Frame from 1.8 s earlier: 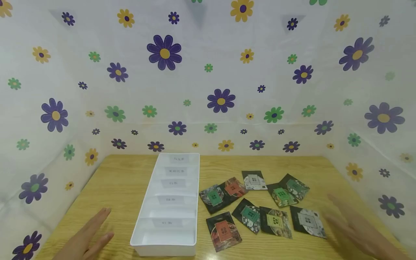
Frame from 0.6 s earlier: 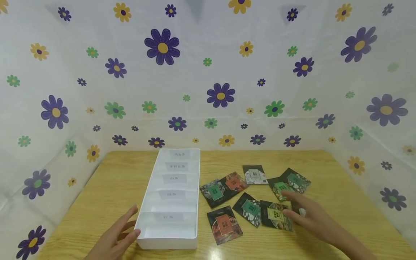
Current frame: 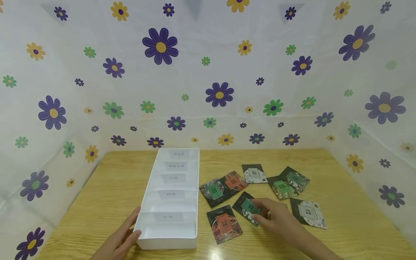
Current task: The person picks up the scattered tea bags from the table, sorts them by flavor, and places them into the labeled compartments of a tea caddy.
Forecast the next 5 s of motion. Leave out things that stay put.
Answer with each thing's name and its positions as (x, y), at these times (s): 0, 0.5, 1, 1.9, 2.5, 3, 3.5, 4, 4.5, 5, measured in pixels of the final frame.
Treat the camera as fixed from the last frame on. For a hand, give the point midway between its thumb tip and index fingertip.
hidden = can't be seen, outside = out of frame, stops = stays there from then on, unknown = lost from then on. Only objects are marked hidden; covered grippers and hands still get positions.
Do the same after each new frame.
red and black tea bag: (224, 225) (224, 225) (224, 225) (222, 225) (235, 221) (230, 218) (229, 219) (229, 220) (226, 223) (228, 204)
right hand: (250, 207) (239, 224) (239, 230) (238, 222) (237, 199) (237, 208) (235, 222) (235, 223) (236, 219) (236, 198)

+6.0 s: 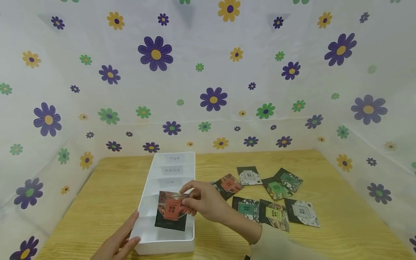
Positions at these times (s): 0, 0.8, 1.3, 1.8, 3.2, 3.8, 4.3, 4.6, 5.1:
red and black tea bag: (172, 211) (162, 228) stops
right hand: (183, 197) (172, 217) (171, 221) (188, 200) (239, 178) (239, 185) (237, 189) stops

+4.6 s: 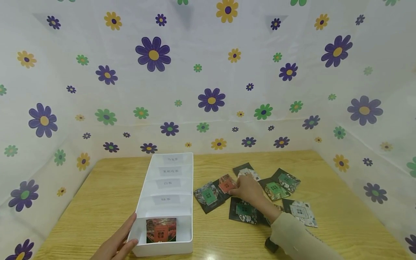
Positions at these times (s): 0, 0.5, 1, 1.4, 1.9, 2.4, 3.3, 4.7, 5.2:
red and black tea bag: (225, 186) (224, 185) (224, 186) (225, 188) (225, 187) (226, 187) (232, 175) (187, 197) (169, 213)
right hand: (234, 191) (233, 191) (234, 192) (237, 190) (234, 194) (236, 193) (240, 169) (196, 182) (179, 197)

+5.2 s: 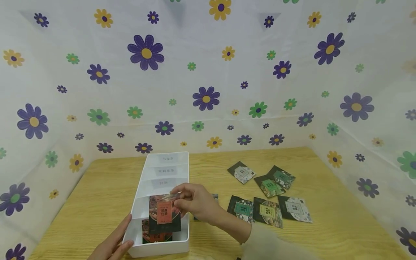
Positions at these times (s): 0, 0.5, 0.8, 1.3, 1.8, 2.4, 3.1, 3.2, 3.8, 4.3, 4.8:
red and black tea bag: (164, 213) (157, 223) (157, 226) (154, 232) stops
right hand: (174, 197) (168, 208) (167, 214) (168, 219) (166, 219) (195, 186) (223, 176) (223, 177) (214, 193) (211, 201) (211, 200)

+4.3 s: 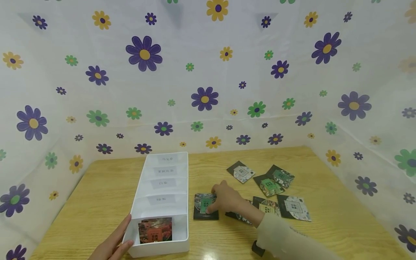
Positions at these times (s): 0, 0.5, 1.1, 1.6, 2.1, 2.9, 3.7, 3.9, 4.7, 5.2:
green and black tea bag: (206, 207) (206, 205) (205, 197) (210, 185) (198, 173) (174, 180) (162, 200) (159, 205) (161, 209) (162, 207)
right hand: (210, 200) (210, 200) (212, 188) (216, 177) (207, 165) (185, 169) (172, 187) (171, 192) (171, 197) (171, 198)

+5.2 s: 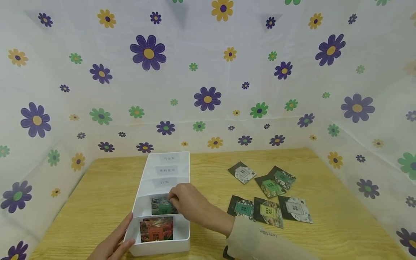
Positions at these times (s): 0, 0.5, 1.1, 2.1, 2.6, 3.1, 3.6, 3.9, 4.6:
right hand: (173, 197) (174, 194) (206, 172) (275, 156) (286, 167) (284, 179) (285, 177) (290, 176) (288, 183)

